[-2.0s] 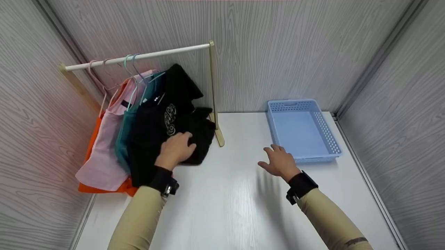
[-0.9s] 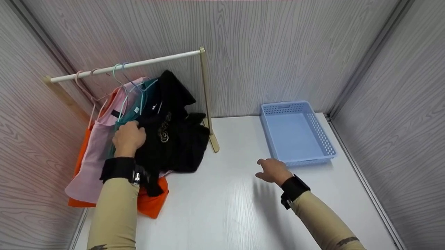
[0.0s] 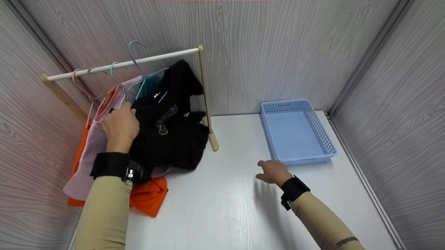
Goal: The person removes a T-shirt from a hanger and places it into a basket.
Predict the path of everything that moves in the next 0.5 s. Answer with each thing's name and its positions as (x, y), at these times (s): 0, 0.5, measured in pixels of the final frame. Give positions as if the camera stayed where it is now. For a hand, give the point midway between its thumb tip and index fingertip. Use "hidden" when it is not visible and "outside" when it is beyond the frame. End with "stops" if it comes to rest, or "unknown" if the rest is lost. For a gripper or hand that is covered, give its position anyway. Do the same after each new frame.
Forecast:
black T-shirt: (167, 124) (160, 135)
blue wire hanger: (145, 80) (152, 101)
left hand: (129, 107) (119, 117)

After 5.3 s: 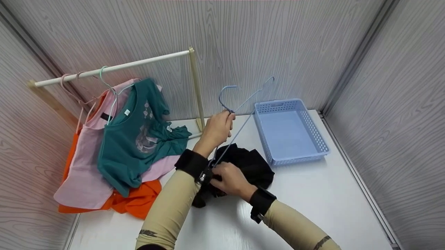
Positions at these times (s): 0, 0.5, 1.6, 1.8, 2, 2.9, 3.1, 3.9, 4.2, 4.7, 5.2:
black T-shirt: (240, 170) (226, 185) (227, 185) (227, 185) (227, 185) (227, 185) (227, 185) (228, 187) (231, 192) (245, 169) (278, 120)
blue wire hanger: (236, 119) (219, 119) (167, 90) (177, 84) (184, 84) (184, 88) stops
left hand: (231, 115) (213, 114) (162, 82) (169, 77) (176, 81) (156, 107) (148, 129) (191, 166) stops
right hand: (208, 174) (233, 175) (255, 170) (255, 172) (256, 172) (244, 172) (236, 170) (228, 189) (234, 185) (251, 153) (289, 106)

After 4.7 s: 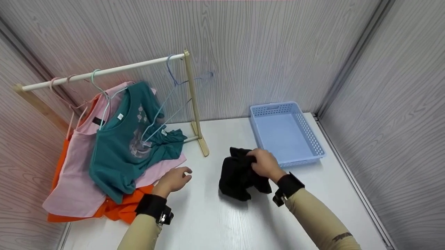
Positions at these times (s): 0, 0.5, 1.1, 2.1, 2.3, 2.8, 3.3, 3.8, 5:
black T-shirt: (241, 174) (274, 124) (275, 150) (276, 151) (276, 152) (280, 151) stops
teal T-shirt: (128, 141) (128, 141) (128, 141) (128, 141) (128, 141) (128, 141) (129, 142) (139, 138) (128, 149)
mint green wire hanger: (109, 99) (109, 99) (109, 99) (109, 99) (109, 99) (109, 99) (109, 99) (114, 98) (113, 111)
left hand: (189, 172) (189, 172) (186, 177) (186, 175) (181, 168) (150, 157) (96, 130) (111, 123) (88, 132)
right hand: (248, 157) (285, 109) (279, 143) (274, 147) (273, 145) (258, 147) (254, 156) (255, 162) (255, 170)

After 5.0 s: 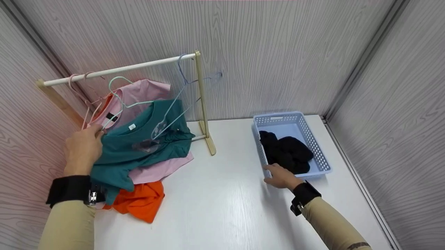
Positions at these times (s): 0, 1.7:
right hand: (261, 170) (249, 145)

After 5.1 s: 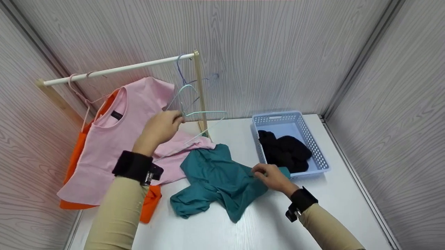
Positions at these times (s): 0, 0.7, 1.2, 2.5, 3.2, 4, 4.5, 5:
teal T-shirt: (221, 181) (221, 180) (221, 179) (221, 178) (221, 177) (227, 184) (237, 172) (251, 150)
mint green wire hanger: (191, 123) (176, 96) (184, 86) (183, 90) stops
left hand: (181, 118) (168, 93) (177, 78) (174, 88) (193, 156) (192, 164) (190, 163) (191, 161)
right hand: (250, 169) (261, 171) (264, 173) (255, 175) (219, 177) (241, 181) (247, 155) (257, 129)

